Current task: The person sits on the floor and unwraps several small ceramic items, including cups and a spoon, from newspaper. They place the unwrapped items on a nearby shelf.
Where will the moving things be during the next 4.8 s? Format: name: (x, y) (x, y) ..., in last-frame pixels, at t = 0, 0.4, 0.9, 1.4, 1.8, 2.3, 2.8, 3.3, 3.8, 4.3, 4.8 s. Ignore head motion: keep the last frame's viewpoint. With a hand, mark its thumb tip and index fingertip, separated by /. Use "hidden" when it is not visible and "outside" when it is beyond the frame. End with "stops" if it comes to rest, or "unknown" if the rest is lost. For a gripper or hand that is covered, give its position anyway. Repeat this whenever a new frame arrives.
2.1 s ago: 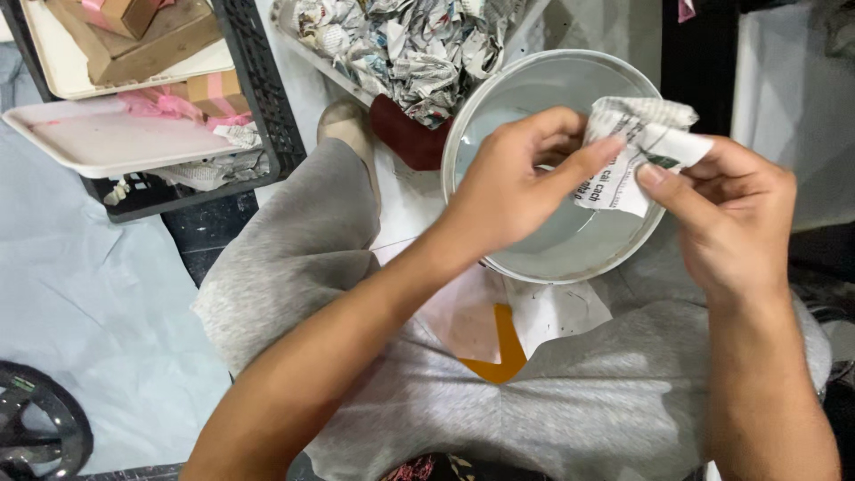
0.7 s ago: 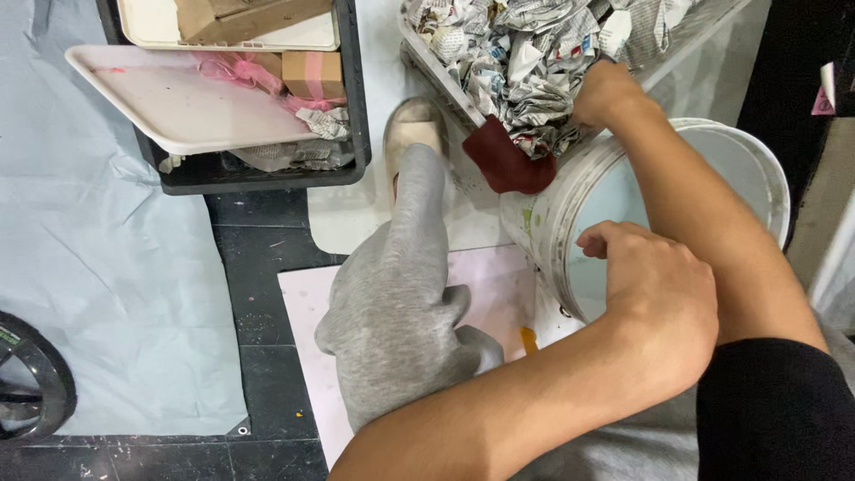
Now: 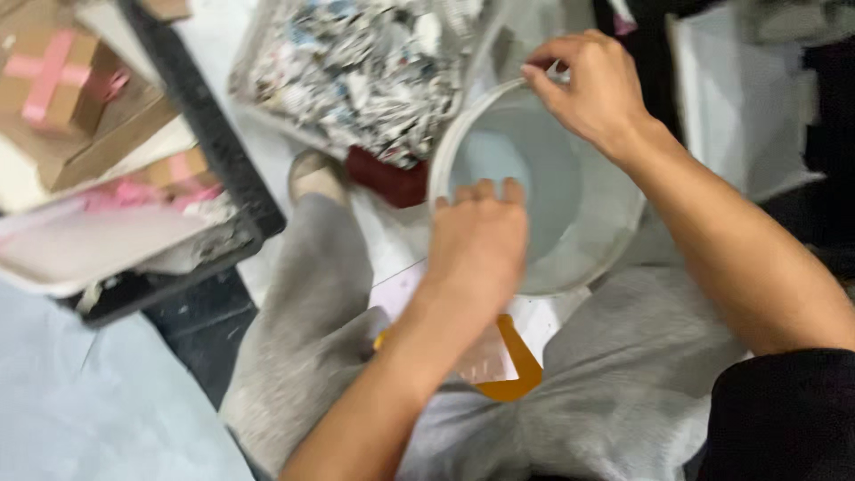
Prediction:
teal ceramic mug: hidden hidden hidden hidden hidden hidden hidden (574, 249) (567, 250) (534, 216) (624, 194)
newspaper sheet with blue "2.000 đồng" headline: (799, 21) (799, 21) outside (740, 74) (631, 195) (611, 183) (592, 148) (612, 165) (599, 162) (551, 127) (674, 152)
left hand: (499, 238)/(505, 187) (549, 228)/(550, 182) (551, 256)/(561, 215) (577, 245)/(577, 184) (604, 174)/(604, 180) (608, 236)/(605, 174) (563, 215)/(554, 105) (586, 195)/(569, 158) (594, 199)/(586, 168) (594, 188)/(547, 143) (576, 186)/(564, 176)
right hand: (528, 71)/(537, 64) outside (741, 20)/outside (721, 81)/(722, 91) (678, 250)/(650, 246) (665, 218)/(701, 87) (558, 220)/(603, 100) (711, 215)/(640, 69) (651, 165)/(631, 93) (620, 150)/(599, 128) (690, 105)/(649, 96)

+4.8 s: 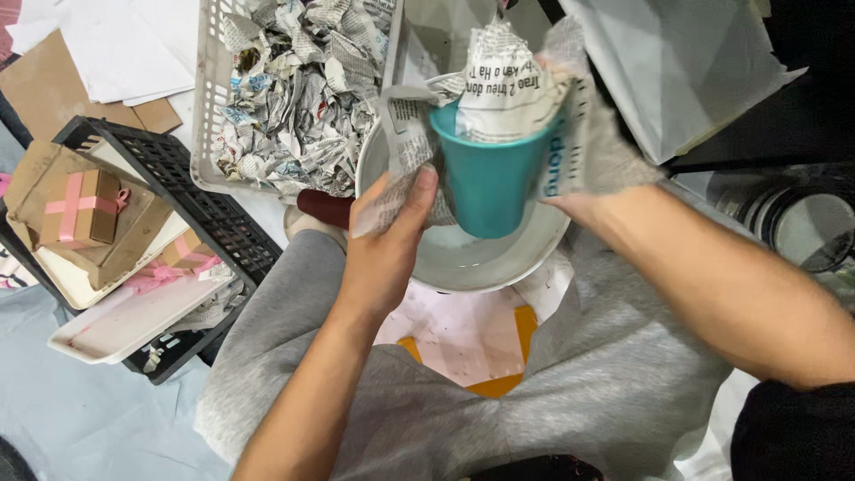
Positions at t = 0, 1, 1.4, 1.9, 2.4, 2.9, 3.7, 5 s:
teal ceramic mug: (490, 167) (430, 182) (406, 188) (419, 233) (417, 223) (326, 163) (426, 190) (799, 25)
newspaper sheet with blue "2.000 đồng" headline: (521, 114) (505, 186) (486, 183) (433, 150) (506, 119) (517, 125) (553, 294) (636, 27)
left hand: (430, 177)/(439, 168) (491, 233)/(464, 170) (473, 222)/(428, 158) (452, 213)/(408, 163) (458, 214)/(401, 162) (405, 195)/(360, 157) (458, 242)/(438, 166) (542, 141)/(527, 114)
right hand: (538, 62)/(494, 69) (508, 104)/(512, 109) (503, 112)/(461, 85) (526, 157)/(496, 140) (595, 78)/(568, 64) (606, 40)/(583, 30) (494, 203)/(478, 176) (761, 22)/(714, 25)

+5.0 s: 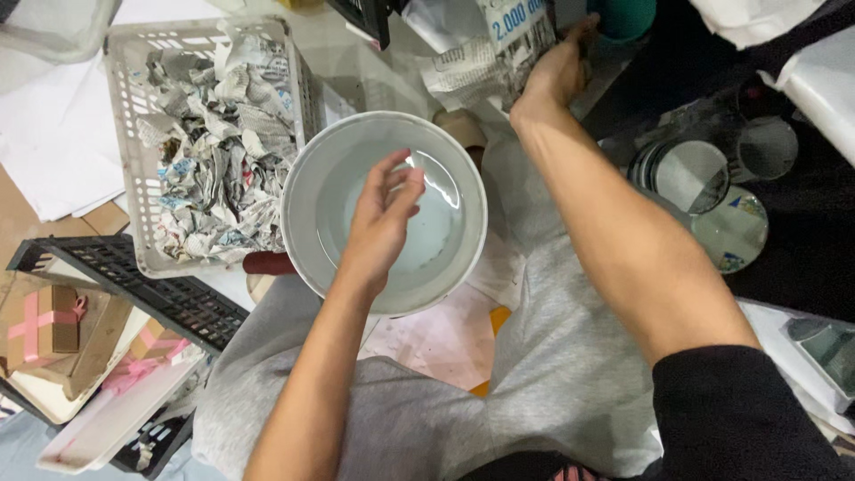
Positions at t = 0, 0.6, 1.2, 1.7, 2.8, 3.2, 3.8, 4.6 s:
teal ceramic mug: (623, 16) (641, 5) (616, 29) stops
newspaper sheet with blue "2.000 đồng" headline: (497, 47) (508, 31) (447, 75) (263, 152) (285, 208) (287, 204) (304, 235) (317, 216)
left hand: (417, 174)/(407, 151) (437, 194)/(434, 173) (429, 200)/(426, 172) (263, 200)/(265, 177) (236, 242)/(251, 208) (243, 236)/(242, 204) (297, 244)/(302, 223) (280, 239)/(225, 191)
right hand: (591, 21)/(562, 29) (603, 11)/(581, 25) (511, 44)/(450, 31) (335, 98)/(337, 57) (322, 254)/(315, 243) (332, 262)/(331, 240) (335, 290)/(253, 201) (311, 229)/(296, 204)

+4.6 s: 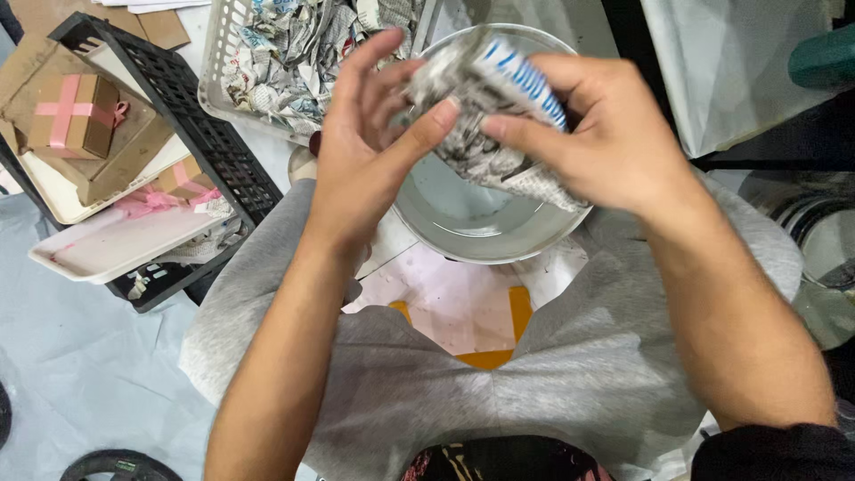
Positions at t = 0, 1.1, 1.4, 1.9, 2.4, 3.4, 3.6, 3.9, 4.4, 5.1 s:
newspaper sheet with blue "2.000 đồng" headline: (497, 118) (503, 141) (489, 138) (500, 125) (482, 152) (479, 147) (488, 148) (518, 125) (524, 129) (397, 98)
left hand: (449, 125)/(404, 43) (451, 160)/(469, 101) (411, 110)/(468, 88) (386, 71)/(471, 82) (443, 118)/(475, 93) (433, 146)/(439, 133) (442, 148)/(454, 127) (504, 142)/(508, 112) (505, 151)/(496, 122) (478, 227)/(470, 196)
right hand: (487, 129)/(480, 93) (545, 128)/(514, 109) (575, 123)/(507, 107) (559, 112)/(519, 74) (540, 122)/(476, 117) (516, 168)/(481, 108) (526, 201)/(496, 114) (541, 114)/(537, 98) (561, 128)/(546, 97) (416, 94)/(414, 77)

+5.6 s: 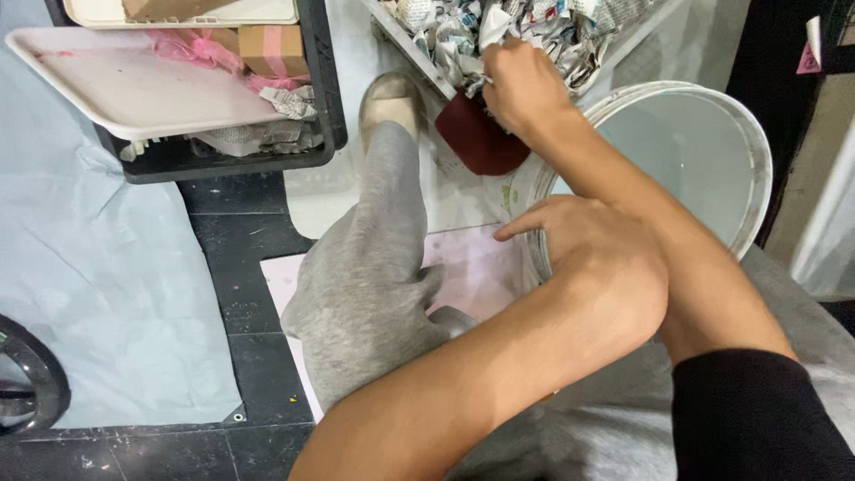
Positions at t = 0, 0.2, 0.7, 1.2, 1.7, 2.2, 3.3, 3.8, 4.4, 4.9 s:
left hand: (580, 319)/(579, 269) (579, 309)/(576, 258) (586, 302)/(580, 248) (610, 239)/(609, 229) (822, 466)/(830, 456) (795, 462)/outside (653, 438)/(683, 394) outside/(622, 426) outside/(583, 425) (555, 467)/(598, 438)
right hand: (500, 84)/(498, 68) (491, 72)/(491, 64) (507, 97)/(492, 92) (524, 122)/(516, 102) (744, 306)/(752, 267) outside outside outside outside outside

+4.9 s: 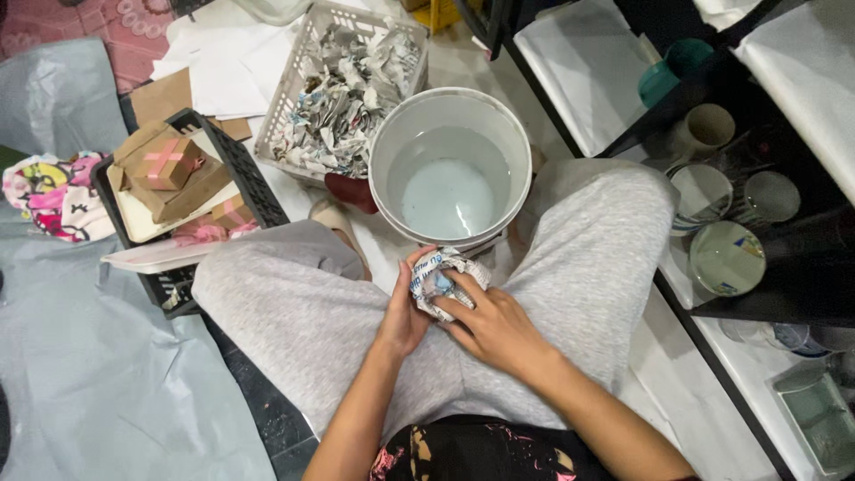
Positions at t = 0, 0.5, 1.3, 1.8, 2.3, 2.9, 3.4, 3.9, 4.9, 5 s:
round newspaper-wrapped bundle: (445, 282) (438, 282) (442, 307) (443, 292) (435, 278) (440, 282) (457, 288) (435, 263) (459, 278) (461, 283)
left hand: (399, 259)/(432, 245) (400, 259)/(423, 238) (401, 256)/(456, 265) (395, 253)/(449, 257) (382, 252)/(435, 245) (392, 251)/(440, 248) (420, 248)/(463, 257) (392, 250)/(437, 241) (422, 252)/(455, 252) (429, 255)/(460, 258)
right hand: (446, 328)/(436, 299) (430, 333)/(420, 287) (432, 312)/(429, 274) (452, 291)/(464, 252) (444, 296)/(455, 275) (461, 280)/(465, 267) (501, 237)/(486, 238) (450, 289)/(457, 275) (488, 251)/(485, 247) (499, 241)/(489, 238)

